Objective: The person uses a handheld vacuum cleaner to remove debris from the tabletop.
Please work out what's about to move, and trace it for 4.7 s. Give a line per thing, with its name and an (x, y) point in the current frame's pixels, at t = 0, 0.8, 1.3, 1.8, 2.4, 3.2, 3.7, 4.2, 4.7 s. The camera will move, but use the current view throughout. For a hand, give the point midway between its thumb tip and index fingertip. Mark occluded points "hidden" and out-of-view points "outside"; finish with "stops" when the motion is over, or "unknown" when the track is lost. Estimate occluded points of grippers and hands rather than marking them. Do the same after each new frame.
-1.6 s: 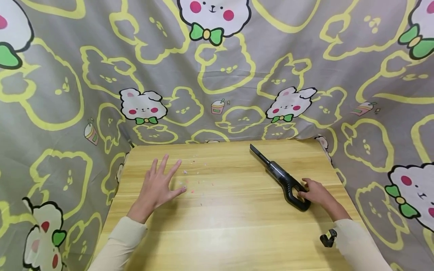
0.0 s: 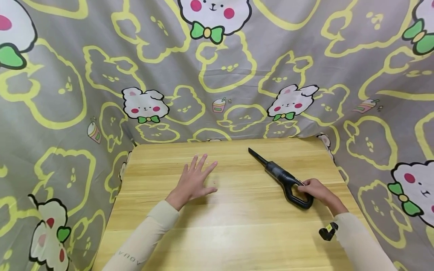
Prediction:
black handheld vacuum cleaner: (280, 175) (276, 179) (272, 178) (268, 183) (264, 190) (260, 201) stops
left hand: (217, 177) (230, 177) (234, 178) (237, 179) (241, 183) (239, 193) stops
right hand: (303, 193) (294, 194) (291, 192) (290, 191) (285, 198) (282, 210) (280, 213) stops

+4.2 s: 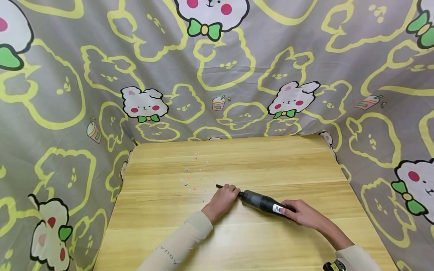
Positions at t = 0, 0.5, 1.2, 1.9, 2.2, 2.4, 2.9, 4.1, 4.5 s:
black handheld vacuum cleaner: (259, 202) (259, 201) (255, 199) (251, 201) (249, 202) (249, 202) (249, 204) (242, 204) (241, 202)
left hand: (237, 193) (237, 192) (234, 190) (230, 194) (228, 195) (227, 196) (226, 198) (219, 199) (217, 196)
right hand: (280, 212) (279, 212) (276, 210) (272, 211) (270, 211) (270, 211) (270, 211) (262, 211) (261, 209)

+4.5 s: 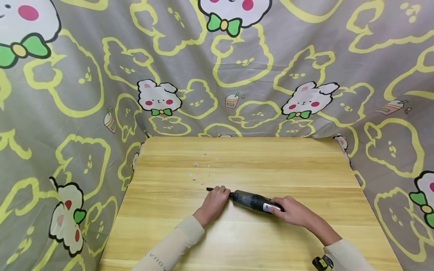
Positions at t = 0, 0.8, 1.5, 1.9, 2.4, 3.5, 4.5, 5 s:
black handheld vacuum cleaner: (250, 201) (243, 198) (234, 197) (227, 199) (220, 203) (214, 203) (227, 197) (230, 196)
left hand: (226, 194) (219, 191) (210, 191) (203, 194) (196, 200) (191, 199) (205, 189) (209, 188)
right hand: (270, 210) (262, 207) (251, 205) (245, 207) (239, 213) (233, 215) (243, 207) (247, 206)

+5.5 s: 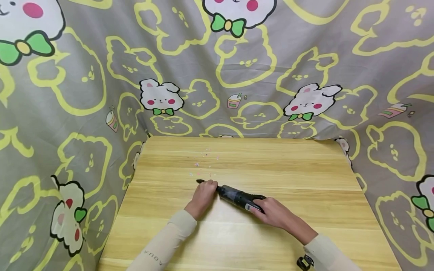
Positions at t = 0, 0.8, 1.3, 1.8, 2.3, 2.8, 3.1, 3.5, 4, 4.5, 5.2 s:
black handheld vacuum cleaner: (235, 196) (243, 197) (248, 196) (250, 195) (250, 195) (249, 193) (247, 192) (246, 191) (247, 190) (246, 188) (244, 185)
left hand: (214, 188) (220, 188) (226, 187) (229, 186) (229, 185) (228, 184) (226, 183) (225, 182) (226, 180) (225, 178) (226, 176)
right hand: (252, 208) (261, 210) (266, 211) (268, 209) (269, 208) (267, 207) (265, 205) (265, 204) (264, 201) (263, 199) (261, 196)

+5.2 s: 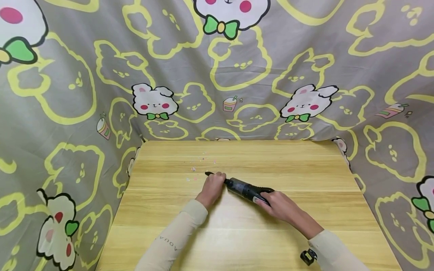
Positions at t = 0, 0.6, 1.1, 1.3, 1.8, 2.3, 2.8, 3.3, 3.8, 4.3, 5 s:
black handheld vacuum cleaner: (242, 190) (243, 187) (244, 186) (246, 187) (251, 187) (249, 184) (248, 182) (246, 178) (243, 176) (240, 174) (237, 172)
left hand: (223, 180) (223, 177) (225, 176) (226, 176) (231, 175) (230, 173) (229, 171) (227, 167) (223, 166) (222, 165) (219, 162)
right hand: (259, 200) (259, 201) (259, 200) (262, 202) (267, 202) (266, 201) (263, 196) (261, 193) (257, 189) (254, 188) (251, 186)

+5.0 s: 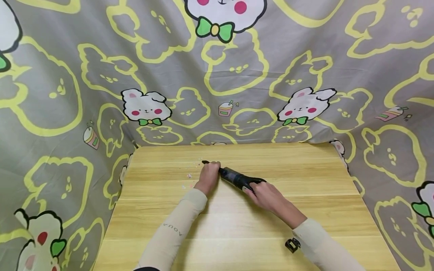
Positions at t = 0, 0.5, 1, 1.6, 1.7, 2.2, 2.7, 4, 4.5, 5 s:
black handheld vacuum cleaner: (235, 178) (233, 177) (231, 176) (234, 179) (234, 179) (235, 180) (234, 180) (234, 185) (234, 189) (235, 190)
left hand: (216, 168) (214, 167) (213, 167) (217, 169) (217, 170) (217, 172) (216, 173) (214, 178) (214, 182) (214, 183)

